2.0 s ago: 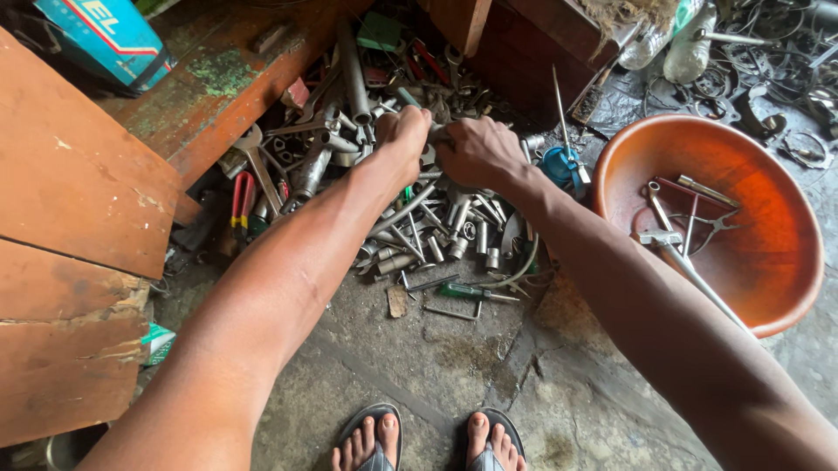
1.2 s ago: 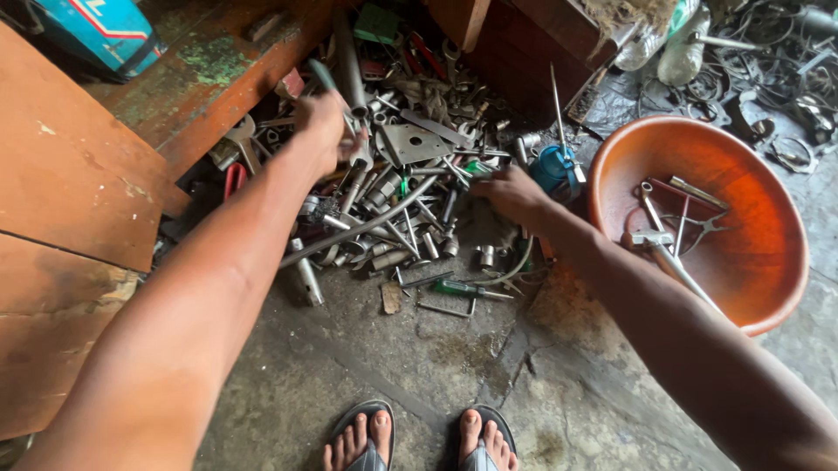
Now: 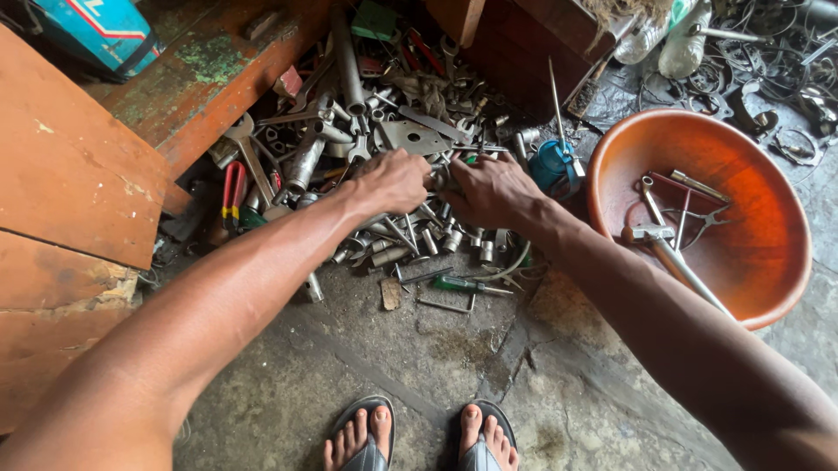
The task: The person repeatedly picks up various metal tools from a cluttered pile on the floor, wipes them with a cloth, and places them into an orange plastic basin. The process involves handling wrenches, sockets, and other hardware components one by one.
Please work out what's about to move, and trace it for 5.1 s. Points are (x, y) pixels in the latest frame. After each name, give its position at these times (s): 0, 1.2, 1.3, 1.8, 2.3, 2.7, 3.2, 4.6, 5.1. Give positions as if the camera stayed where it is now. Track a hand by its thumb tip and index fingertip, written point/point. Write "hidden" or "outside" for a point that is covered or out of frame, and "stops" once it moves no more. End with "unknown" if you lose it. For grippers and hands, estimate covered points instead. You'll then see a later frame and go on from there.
grey wiping cloth: (446, 183) (450, 157) (450, 156) (482, 197) (489, 191) (539, 182) (491, 204) (526, 239) (526, 241)
dark green-handled hand tool: hidden hidden hidden (396, 106) (450, 114) (492, 119) (546, 127) (715, 210) (715, 210)
left hand: (404, 177)/(393, 189) (399, 150)/(420, 153) (394, 151)/(410, 154) (374, 148)/(376, 148) (452, 202)/(452, 211) (430, 189)/(432, 198) (500, 162)/(493, 169) (392, 214)/(391, 207) (395, 214)/(391, 209)
right hand: (445, 195)/(465, 188) (440, 176)/(459, 180) (441, 177)/(458, 191) (494, 144)/(476, 175) (509, 132)/(508, 135) (552, 124)/(556, 130) (508, 131)/(498, 148) (546, 216)/(553, 195) (534, 209)/(546, 212)

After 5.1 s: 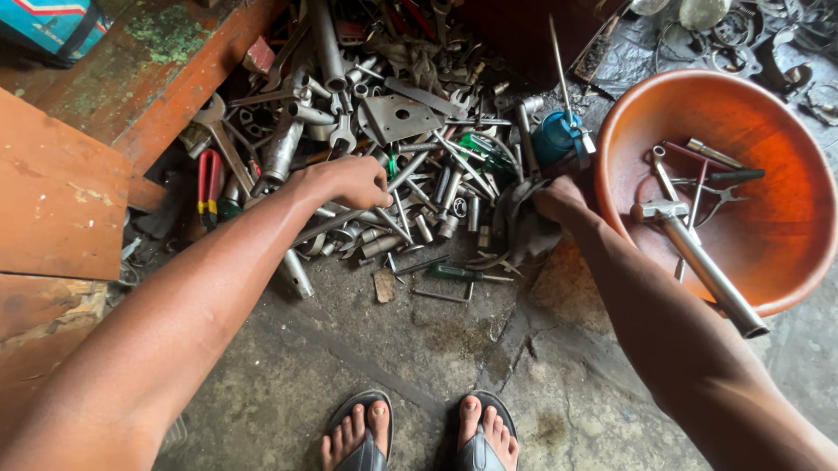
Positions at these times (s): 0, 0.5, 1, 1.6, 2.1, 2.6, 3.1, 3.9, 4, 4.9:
grey wiping cloth: (526, 222) (524, 222) (461, 198) (445, 202) (429, 227) (423, 262) (430, 260) (456, 195) (459, 193) (417, 161)
hinged steel holder wrench: (526, 137) (518, 127) (445, 130) (401, 161) (406, 174) (405, 200) (406, 208) (392, 203) (387, 202) (329, 163)
left hand: (382, 204)/(378, 197) (369, 195)/(369, 187) (419, 137)/(412, 125) (397, 166)/(364, 164) (388, 191)/(398, 149) (392, 216)/(390, 209) (407, 231)/(394, 214) (379, 216)/(364, 200) (375, 212)/(360, 201) (358, 167)/(368, 146)
right hand: (535, 188)/(548, 190) (539, 175)/(549, 178) (494, 177)/(483, 166) (478, 172)/(453, 155) (440, 167)/(434, 141) (450, 214)/(424, 173) (458, 211)/(418, 189) (510, 162)/(482, 121) (501, 151)/(493, 115) (433, 191)/(435, 191)

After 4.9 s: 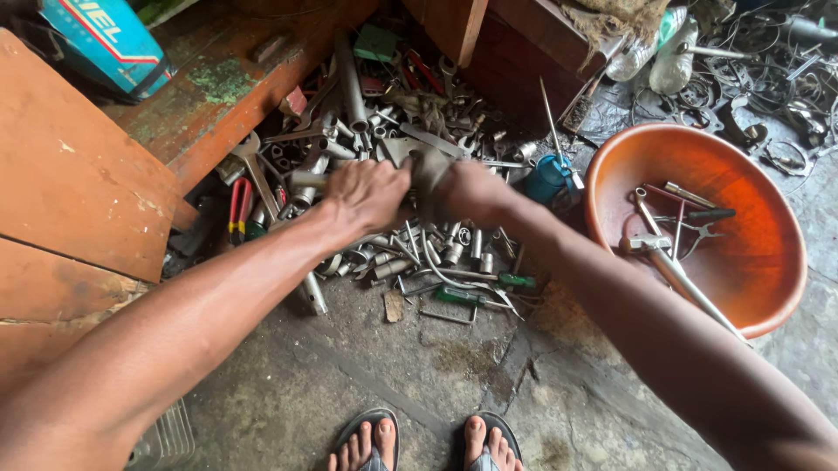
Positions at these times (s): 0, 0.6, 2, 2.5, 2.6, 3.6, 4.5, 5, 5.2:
grey wiping cloth: (429, 181) (454, 190) (475, 174) (481, 187) (482, 193) (523, 94) (416, 204) (435, 191) (430, 199)
hinged steel holder wrench: (354, 183) (344, 168) (370, 178) (393, 174) (394, 172) (405, 181) (394, 207) (392, 199) (390, 201)
left hand: (379, 184)/(388, 168) (363, 174)/(379, 157) (392, 184)/(392, 169) (420, 161)/(416, 162) (417, 163)/(415, 162) (448, 142)/(438, 135) (413, 116)/(404, 135) (409, 120)/(412, 140) (397, 124)/(403, 140)
right hand: (443, 205)/(444, 207) (469, 186)/(455, 195) (493, 157)/(476, 156) (489, 166)/(482, 152) (490, 153)/(486, 147) (546, 102)/(534, 81) (423, 206)/(434, 220) (456, 200)/(449, 204) (442, 209)/(441, 208)

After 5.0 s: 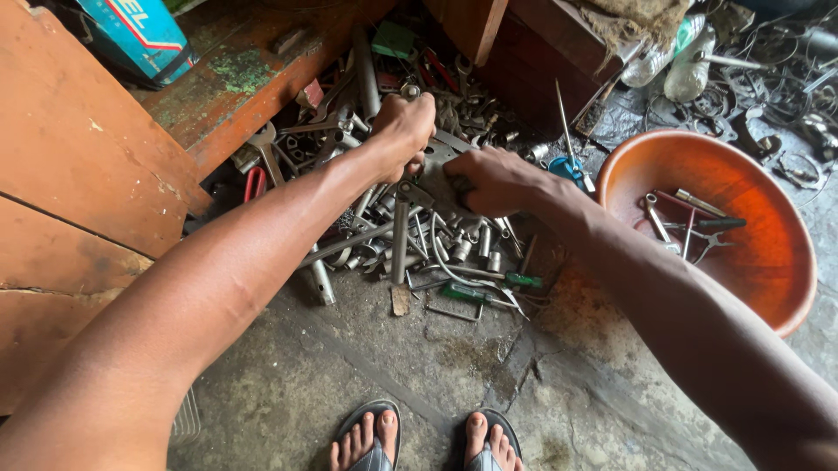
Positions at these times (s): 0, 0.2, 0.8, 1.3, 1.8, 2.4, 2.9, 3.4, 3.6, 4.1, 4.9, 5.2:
grey wiping cloth: (448, 183) (443, 191) (438, 196) (433, 216) (465, 241) (470, 238) (522, 188) (456, 197) (470, 205) (468, 146) (428, 163) (447, 192)
hinged steel holder wrench: (406, 190) (404, 192) (412, 192) (404, 202) (422, 207) (410, 213) (350, 197) (384, 192) (388, 193) (408, 182) (397, 143) (421, 187)
left hand: (424, 111)/(427, 131) (413, 116)/(418, 131) (421, 111)/(424, 128) (435, 114)/(433, 138) (476, 109)/(457, 144) (480, 120)/(469, 135) (394, 104)/(382, 136) (415, 84)/(407, 128) (424, 93)/(416, 135) (418, 83)/(414, 124) (365, 131)/(386, 133) (384, 167)/(402, 164)
right hand: (469, 192)/(462, 196) (455, 201)/(454, 200) (452, 198)/(465, 207) (448, 223)/(447, 224) (456, 207)/(453, 217) (463, 225)/(452, 236) (528, 177)/(520, 161) (462, 173)/(446, 189) (478, 195)/(467, 203) (485, 155)/(479, 147) (432, 193)/(464, 163) (458, 198)/(480, 189)

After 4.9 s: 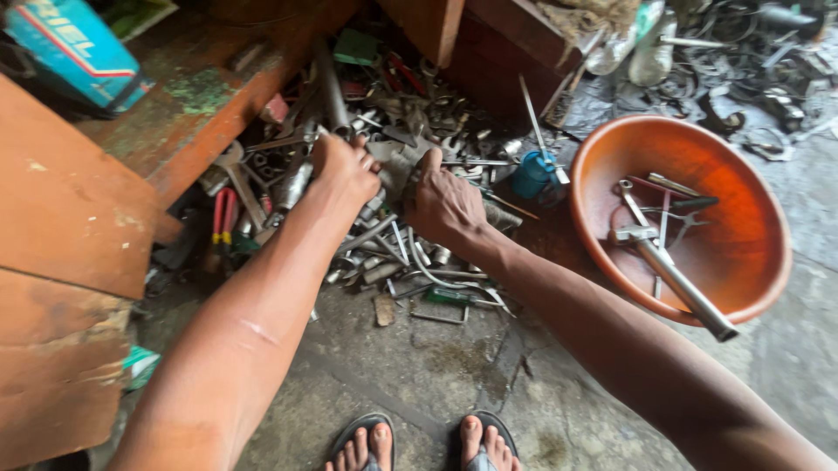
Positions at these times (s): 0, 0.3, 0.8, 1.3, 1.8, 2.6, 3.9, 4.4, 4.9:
grey wiping cloth: (398, 170) (420, 197) (408, 195) (464, 247) (446, 219) (450, 206) (442, 212) (524, 180) (639, 125)
hinged steel holder wrench: (367, 150) (394, 193) (386, 187) (393, 200) (380, 173) (385, 185) (369, 170) (588, 103) (620, 150)
left hand: (332, 141)/(355, 142) (355, 175)/(374, 171) (370, 152)/(394, 157) (359, 172)/(370, 171) (373, 145)/(388, 142) (310, 141)/(320, 140) (326, 125)/(342, 132) (337, 153)/(343, 158) (349, 152)/(352, 161)
right hand: (405, 200)/(434, 167) (431, 202)/(454, 192) (419, 206)/(424, 183) (406, 219)/(419, 222) (428, 193)/(418, 210) (456, 214)/(465, 203) (421, 225)/(435, 220) (568, 132)/(558, 140) (679, 75)/(660, 81)

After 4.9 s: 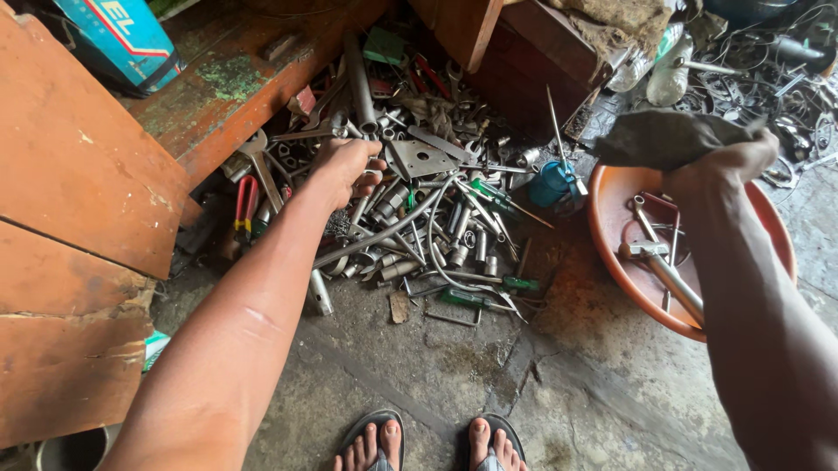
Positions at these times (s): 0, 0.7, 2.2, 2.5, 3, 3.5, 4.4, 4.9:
grey wiping cloth: (661, 139) (555, 224) (513, 243) (486, 201) (467, 182) (455, 160) (454, 161) (471, 148)
hinged steel holder wrench: (640, 162) (679, 227) stops
thin steel rod tool: hidden hidden hidden (508, 152) (493, 133) (469, 108) (454, 122) (446, 128)
left hand: (376, 148)/(378, 157) (384, 157)/(385, 165) (381, 165)/(383, 175) (410, 180)/(409, 188) (447, 206)/(455, 207) (462, 168)/(475, 183) (448, 163)/(456, 177) (448, 153)/(443, 182)
right hand: (705, 93)/(686, 97) (526, 213)/(530, 186) (504, 236)/(513, 217) (496, 165)/(489, 171) (491, 162)/(469, 153) (485, 119)/(456, 148) (454, 163)/(439, 168) (465, 151)/(461, 172)

